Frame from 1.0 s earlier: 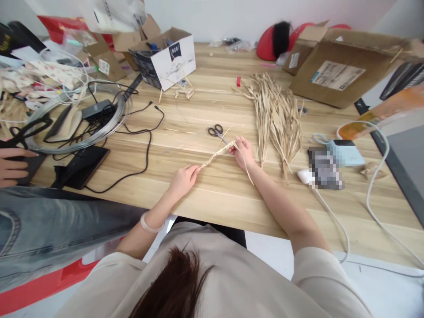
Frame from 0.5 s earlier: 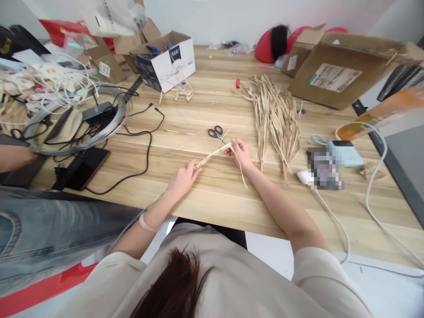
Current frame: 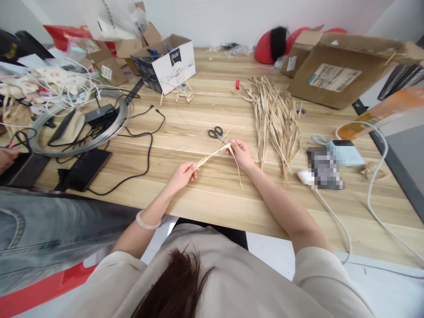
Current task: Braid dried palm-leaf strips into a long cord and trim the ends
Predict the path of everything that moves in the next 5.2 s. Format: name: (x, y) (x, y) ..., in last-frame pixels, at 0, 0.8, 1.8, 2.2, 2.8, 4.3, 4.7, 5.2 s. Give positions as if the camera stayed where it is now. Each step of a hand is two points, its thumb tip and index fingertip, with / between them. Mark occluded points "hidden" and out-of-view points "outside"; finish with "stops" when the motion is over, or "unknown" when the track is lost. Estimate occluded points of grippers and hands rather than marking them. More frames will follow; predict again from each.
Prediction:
braided palm-leaf cord: (203, 163) (207, 171) (206, 176) (209, 174) (211, 173) (209, 175) (210, 175) (212, 179)
left hand: (197, 165)/(198, 172) (209, 167)/(208, 175) (203, 185)/(201, 188) (198, 198)/(198, 196) (202, 198)/(198, 195) (199, 197)/(200, 196) (203, 193)/(201, 197) (207, 202)/(203, 199)
right hand: (232, 140)/(228, 148) (235, 138)/(231, 146) (236, 134)/(234, 143) (238, 134)/(236, 141) (239, 134)/(238, 140) (236, 137)/(236, 140) (241, 134)/(242, 137) (243, 133)/(244, 138)

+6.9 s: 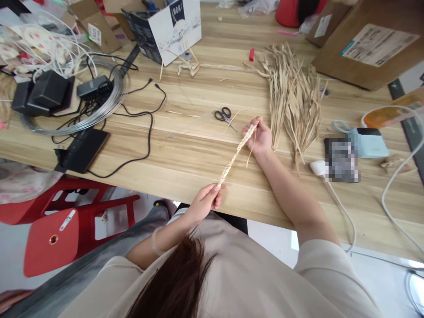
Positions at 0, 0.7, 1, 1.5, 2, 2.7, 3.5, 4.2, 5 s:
braided palm-leaf cord: (226, 171) (226, 171) (224, 173) (225, 173) (226, 168) (225, 170) (218, 172) (213, 171) (211, 173)
left hand: (223, 186)/(226, 188) (219, 182)/(210, 196) (214, 187)/(207, 201) (221, 175)/(218, 192) (227, 165)/(221, 181) (228, 162)/(227, 174) (225, 154)/(227, 165) (221, 171)/(218, 168) (213, 175)/(213, 185)
right hand: (259, 114)/(259, 123) (255, 116)/(256, 123) (253, 118)/(254, 123) (250, 118)/(252, 124) (250, 118)/(252, 125) (247, 119)/(249, 125) (236, 128)/(238, 133) (233, 130)/(233, 136) (229, 138)/(229, 142)

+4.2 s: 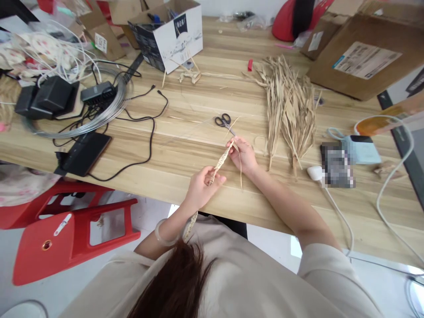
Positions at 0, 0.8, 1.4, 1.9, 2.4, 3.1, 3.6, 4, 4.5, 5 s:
braided palm-leaf cord: (214, 175) (212, 178) (210, 178) (210, 180) (211, 180) (211, 179) (210, 180) (210, 181) (208, 183) (208, 185)
left hand: (222, 175)/(219, 173) (214, 179)/(214, 189) (210, 181)/(210, 191) (204, 197)/(205, 207) (206, 196)/(206, 208) (212, 184)/(211, 189) (211, 188)/(212, 189) (212, 187)/(214, 194) (210, 186)/(216, 190) (210, 188)/(212, 189)
right hand: (233, 136)/(233, 142) (230, 143)/(229, 147) (225, 141)/(224, 148) (232, 136)/(232, 143) (227, 141)/(227, 148) stops

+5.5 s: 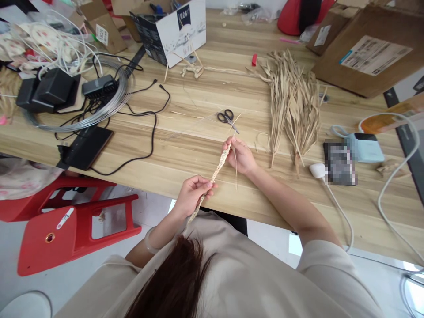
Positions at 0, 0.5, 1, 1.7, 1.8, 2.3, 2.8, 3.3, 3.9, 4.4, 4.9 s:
braided palm-leaf cord: (213, 179) (210, 179) (209, 180) (208, 184) (207, 185) (208, 190) (208, 190) (208, 182) (209, 175) stops
left hand: (216, 184)/(209, 187) (213, 185)/(204, 192) (212, 185)/(208, 188) (209, 186)/(205, 190) (210, 188)/(206, 191) (212, 193)/(208, 194) (210, 193)/(207, 194) (211, 188)/(209, 189) (209, 184)/(208, 185) (211, 188)/(209, 189) (210, 184)/(208, 187)
right hand: (231, 136)/(230, 144) (227, 142)/(225, 149) (228, 141)/(225, 147) (208, 184)/(207, 186) (209, 185)/(208, 187) (214, 190)/(216, 190) (209, 192)/(214, 191) (208, 184)/(212, 188) (209, 183)/(210, 180) (210, 186)/(209, 184) (212, 183)/(211, 183)

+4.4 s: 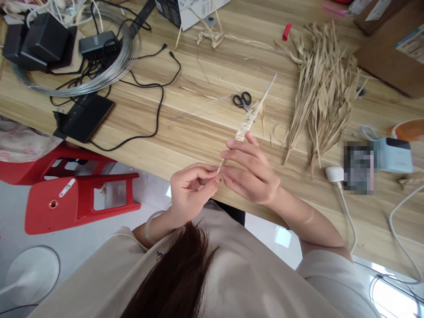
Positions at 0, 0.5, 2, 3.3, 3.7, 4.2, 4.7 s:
braided palm-leaf cord: (221, 164) (221, 164) (223, 164) (225, 158) (224, 159) (219, 181) (229, 98)
left hand: (222, 180)/(219, 181) (221, 176)/(218, 178) (223, 170)/(220, 174) (217, 177)/(209, 174) (216, 177)/(216, 168) (206, 195)/(213, 185) (224, 105)/(227, 108)
right hand: (221, 178)/(220, 175) (223, 175)/(222, 175) (226, 173)/(223, 174) (254, 181)/(250, 178) (247, 255)/(243, 254) (210, 245)/(208, 244) (234, 233)/(230, 233)

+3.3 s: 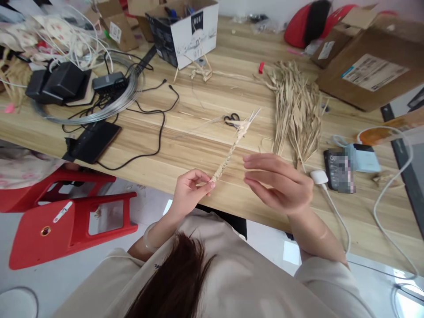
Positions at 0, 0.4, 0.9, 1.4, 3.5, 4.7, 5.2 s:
braided palm-leaf cord: (222, 168) (221, 169) (218, 188) (221, 119) (226, 130) stops
left hand: (216, 185)/(209, 183) (215, 186)/(215, 178) (208, 201)/(213, 192) (217, 125)/(220, 126) (223, 135)/(227, 134) stops
right hand: (247, 184)/(242, 181) (252, 263)/(248, 264) (215, 249)/(213, 248) (236, 236)/(232, 237) unknown

